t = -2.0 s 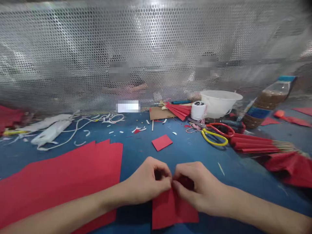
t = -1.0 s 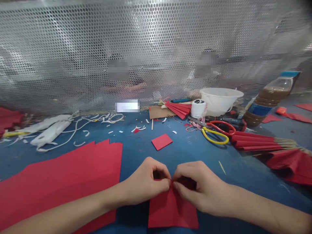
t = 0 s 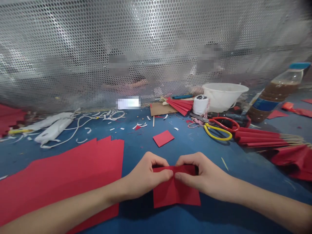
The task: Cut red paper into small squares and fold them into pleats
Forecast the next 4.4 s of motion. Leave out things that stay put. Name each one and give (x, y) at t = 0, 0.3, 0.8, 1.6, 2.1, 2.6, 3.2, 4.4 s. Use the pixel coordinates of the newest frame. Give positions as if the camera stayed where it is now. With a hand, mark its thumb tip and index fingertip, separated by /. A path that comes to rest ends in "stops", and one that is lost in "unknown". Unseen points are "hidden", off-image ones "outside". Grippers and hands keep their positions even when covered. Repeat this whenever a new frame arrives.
folded red paper piece: (164, 189) (163, 189) (163, 189) (162, 187) (163, 185) (163, 183) stops
folded red paper piece: (188, 190) (185, 188) (185, 188) (183, 190) (185, 185) (184, 181) (185, 175) (185, 175)
left hand: (170, 173)/(166, 184) (169, 172)/(168, 182) (169, 173)/(167, 183) (167, 171)/(170, 181) (171, 171)/(170, 181) (171, 168)/(171, 177) (174, 169)/(166, 178) (172, 170)/(166, 179)
right hand: (176, 175)/(177, 181) (177, 174)/(176, 181) (176, 173)/(176, 182) (180, 175)/(178, 181) (176, 173)/(176, 179) (178, 173)/(179, 179) (175, 171)/(183, 178) (176, 172)/(186, 180)

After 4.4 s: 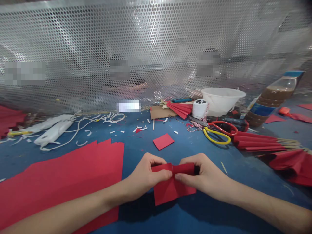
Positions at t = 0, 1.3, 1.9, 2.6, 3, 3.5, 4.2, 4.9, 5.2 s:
folded red paper piece: (164, 185) (163, 180) (163, 180) (163, 178) (162, 177) (162, 172) (160, 169) (161, 164) (160, 163)
folded red paper piece: (185, 179) (184, 177) (185, 176) (185, 173) (187, 175) (184, 169) (186, 168) (186, 166) (186, 169)
left hand: (172, 174)/(166, 183) (172, 175)/(161, 183) (169, 176)/(158, 182) (172, 175)/(160, 182) (173, 173)/(159, 181) (173, 172)/(166, 178) (172, 168)/(165, 173) (173, 172)/(168, 177) (173, 169)/(166, 177)
right hand: (176, 176)/(186, 184) (177, 174)/(185, 181) (178, 178)/(186, 187) (177, 177)/(187, 184) (178, 177)/(176, 183) (176, 177)/(175, 185) (176, 176)/(176, 181) (174, 178)/(172, 184) (175, 176)/(173, 180)

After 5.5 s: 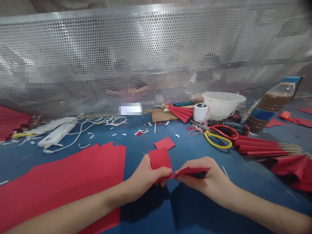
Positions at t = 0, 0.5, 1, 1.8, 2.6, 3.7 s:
folded red paper piece: (161, 164) (162, 162) (163, 161) (172, 186) (171, 184) (153, 166)
folded red paper piece: (192, 172) (187, 159) (184, 166) (177, 181) (174, 180) (186, 200)
left hand: (174, 170)/(166, 179) (173, 165)/(167, 180) (172, 162)/(162, 179) (179, 178)/(173, 201) (178, 171)/(181, 196) (182, 228)/(192, 173)
right hand: (178, 179)/(175, 183) (185, 156)/(186, 182) (181, 164)/(182, 170) (176, 170)/(177, 173) (175, 175)/(179, 179) (181, 197)/(179, 203)

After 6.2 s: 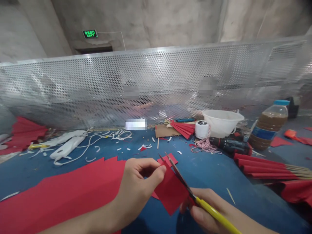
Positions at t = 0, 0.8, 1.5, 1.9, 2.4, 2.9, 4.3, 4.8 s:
folded red paper piece: (171, 189) (174, 195) (173, 196) (172, 194) (171, 195) (163, 151) (165, 143) (164, 143)
scissors with yellow and red handles: (197, 200) (199, 203) (197, 201) (196, 201) (196, 201) (211, 163) (208, 162) (206, 163)
left hand: (164, 167)/(162, 184) (167, 174)/(168, 190) (170, 173)/(171, 193) (169, 173)/(170, 193) (171, 171)/(168, 192) (157, 147)/(158, 150) (160, 162)/(165, 148) (159, 162)/(163, 150)
right hand: (187, 226)/(186, 219) (185, 214)/(185, 220) (185, 209)/(183, 213) (180, 210)/(185, 221) (183, 209)/(189, 219) (198, 157)/(200, 173) (197, 168)/(203, 178) unknown

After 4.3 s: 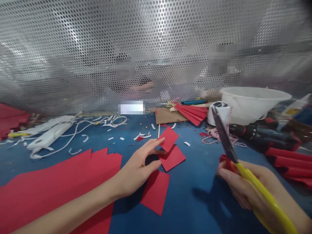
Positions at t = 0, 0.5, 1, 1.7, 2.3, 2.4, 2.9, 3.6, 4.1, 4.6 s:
folded red paper piece: (156, 192) (156, 192) (149, 178) (143, 229) stops
folded red paper piece: (168, 139) (166, 133) (171, 138) (177, 164) (176, 173) (176, 174) (175, 170) stops
scissors with yellow and red handles: (240, 169) (239, 172) (239, 174) (240, 169) (235, 168) (234, 167) (233, 171) (217, 169) (209, 168) (207, 171)
left hand: (161, 161)/(167, 140) (159, 159)/(164, 142) (163, 157)/(163, 141) (164, 163)/(167, 149) (165, 169)/(169, 157) (166, 170)/(169, 161) (172, 172)/(169, 153) (166, 154)/(168, 146) (159, 151)/(160, 152) (170, 168)/(176, 169)

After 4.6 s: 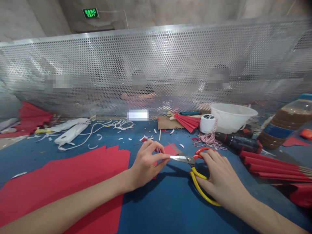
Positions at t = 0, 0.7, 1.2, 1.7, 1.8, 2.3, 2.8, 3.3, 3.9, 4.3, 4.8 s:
left hand: (167, 158)/(171, 158) (165, 158)/(168, 159) (166, 160)/(167, 161) (168, 163)/(165, 162) (168, 162)/(166, 162) (168, 160)/(167, 162) (164, 155)/(162, 157) (165, 158)/(170, 157) (166, 162)/(168, 162) stops

